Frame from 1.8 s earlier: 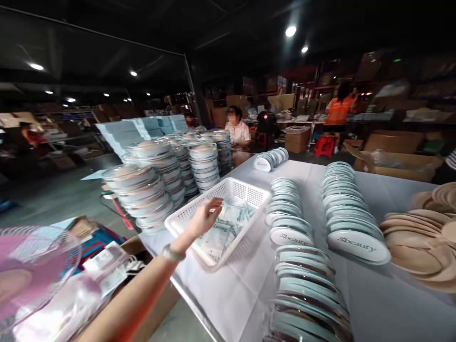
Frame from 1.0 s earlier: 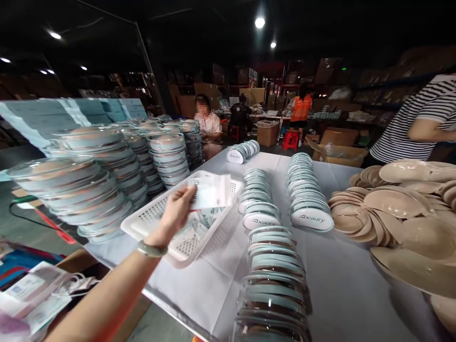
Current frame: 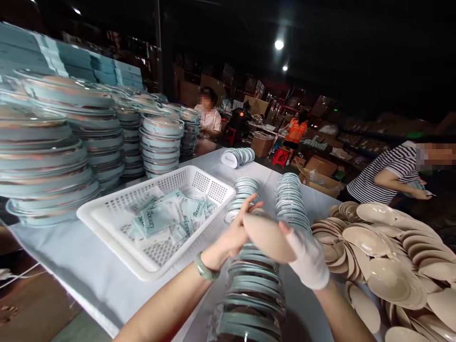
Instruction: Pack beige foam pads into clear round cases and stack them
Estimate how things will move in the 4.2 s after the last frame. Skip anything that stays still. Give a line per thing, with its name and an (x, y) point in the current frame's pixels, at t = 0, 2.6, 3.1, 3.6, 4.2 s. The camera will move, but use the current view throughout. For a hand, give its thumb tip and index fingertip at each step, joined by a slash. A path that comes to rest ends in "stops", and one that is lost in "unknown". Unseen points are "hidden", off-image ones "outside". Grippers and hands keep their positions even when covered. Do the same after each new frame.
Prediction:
stack of clear round cases with pads: (251, 294) (275, 305) (264, 309) (264, 317) (259, 317)
left hand: (263, 219)/(256, 196) (262, 260)/(271, 250) (258, 265)/(264, 250) (262, 266)/(266, 255) (262, 269)/(266, 257)

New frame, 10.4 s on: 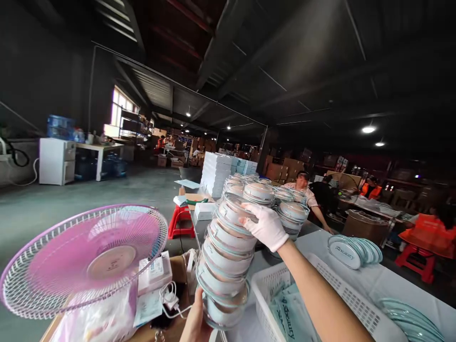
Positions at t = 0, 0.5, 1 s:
stack of clear round cases with pads: (228, 261) (234, 264) (255, 265)
left hand: (203, 281)/(213, 283) (211, 294)/(207, 274) unknown
right hand: (240, 220)/(242, 207) (241, 249)/(243, 229) (257, 274)/(262, 231)

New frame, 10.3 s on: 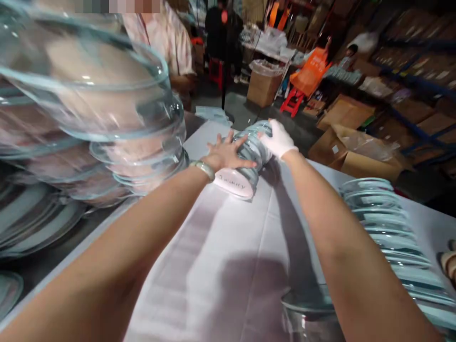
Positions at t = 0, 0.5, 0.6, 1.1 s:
row of empty blue-rimmed cases: (244, 163) (254, 191) (252, 225) (263, 269)
small bunch of empty blue-rimmed cases: (265, 128) (265, 128) (265, 128) (261, 137)
left hand: (258, 165)/(246, 134) (271, 209)/(260, 170) (278, 271)/(268, 215) (302, 282)/(304, 223)

